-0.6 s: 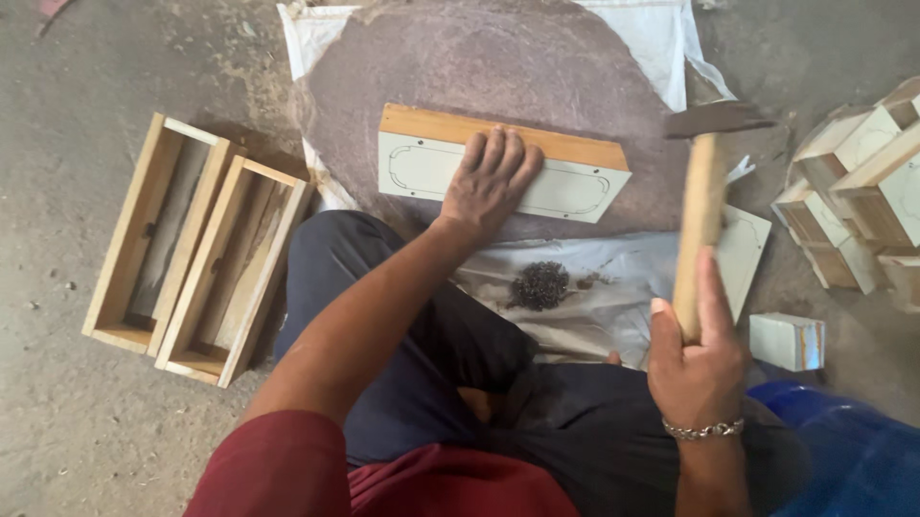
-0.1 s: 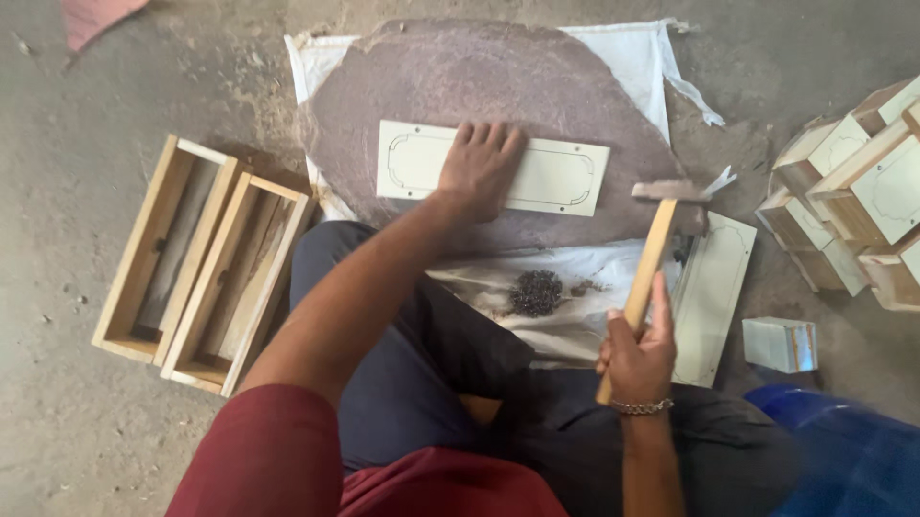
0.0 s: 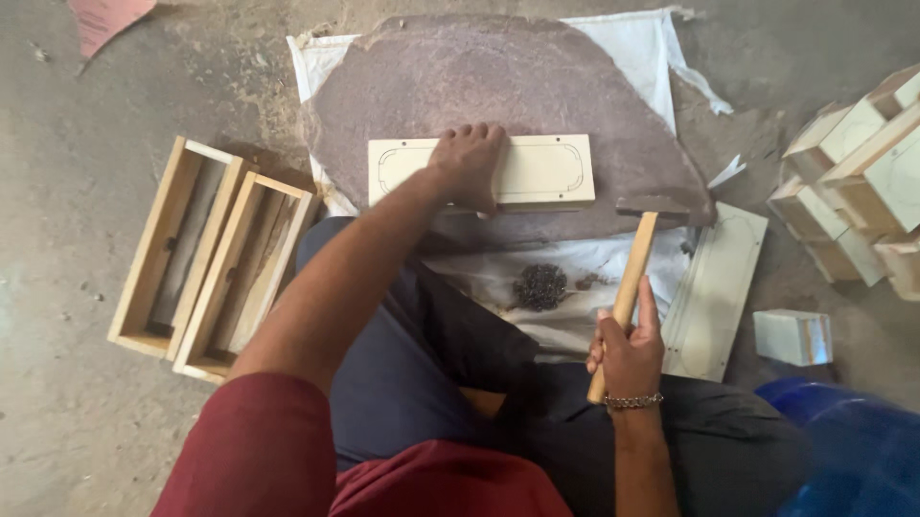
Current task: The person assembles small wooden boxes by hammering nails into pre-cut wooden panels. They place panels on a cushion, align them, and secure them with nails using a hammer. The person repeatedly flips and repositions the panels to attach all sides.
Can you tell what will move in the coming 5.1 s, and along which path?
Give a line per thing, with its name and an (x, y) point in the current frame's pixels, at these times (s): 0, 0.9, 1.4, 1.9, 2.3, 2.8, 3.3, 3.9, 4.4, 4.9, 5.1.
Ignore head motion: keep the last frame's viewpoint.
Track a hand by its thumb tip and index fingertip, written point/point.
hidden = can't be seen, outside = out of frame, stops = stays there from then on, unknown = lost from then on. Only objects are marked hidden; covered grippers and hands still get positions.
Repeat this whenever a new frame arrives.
wooden box with cream patterned panel: (480, 172) (478, 149) (477, 156) (470, 184) (472, 187) (467, 170) (468, 147) stops
hammer with wooden handle: (630, 284) (685, 227) (608, 225) (628, 263) (605, 285) (603, 282) (606, 273) (606, 270) (611, 268) (604, 262) (599, 264)
left hand: (484, 208)/(497, 136) (522, 183)/(515, 123) (510, 177)/(515, 130) (510, 201)/(514, 171) (509, 208)/(528, 174) (493, 212)/(529, 173) (529, 251)/(556, 226) (542, 304)/(540, 302) (556, 196)/(548, 189) (545, 166)/(550, 160) (540, 171)/(544, 168)
right hand: (602, 316)/(644, 277) (639, 301)/(694, 268) (583, 275)/(617, 233) (595, 304)/(639, 262) (574, 312)/(617, 274) (575, 315)/(616, 275) (576, 297)/(611, 263) (581, 296)/(606, 261) (588, 290)/(609, 259) (583, 286)/(601, 254) (576, 285)/(595, 255)

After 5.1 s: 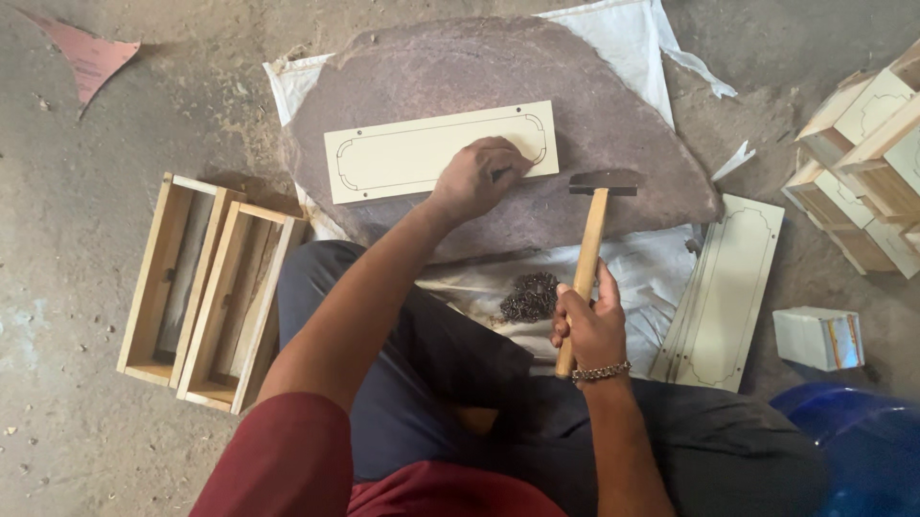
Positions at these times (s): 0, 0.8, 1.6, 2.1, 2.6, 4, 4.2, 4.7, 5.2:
hammer with wooden handle: (586, 263) (567, 240) (552, 240) (558, 242) (622, 246) (550, 246) (561, 239) (636, 219) (549, 232)
left hand: (519, 170)/(523, 167) (516, 174)/(523, 162) (510, 177)/(508, 132) (507, 173)/(507, 123) (514, 186)/(519, 160) (514, 177)/(515, 142) (513, 175)/(511, 136) (512, 164)/(503, 126) (502, 162)/(494, 139)
right hand: (561, 287)/(585, 253) (544, 302)/(581, 261) (541, 300)/(572, 256) (547, 298)/(587, 251) (570, 315)/(628, 288) (534, 303)/(567, 261) (538, 299)/(575, 258) (584, 307)/(639, 268) (529, 295)/(560, 265)

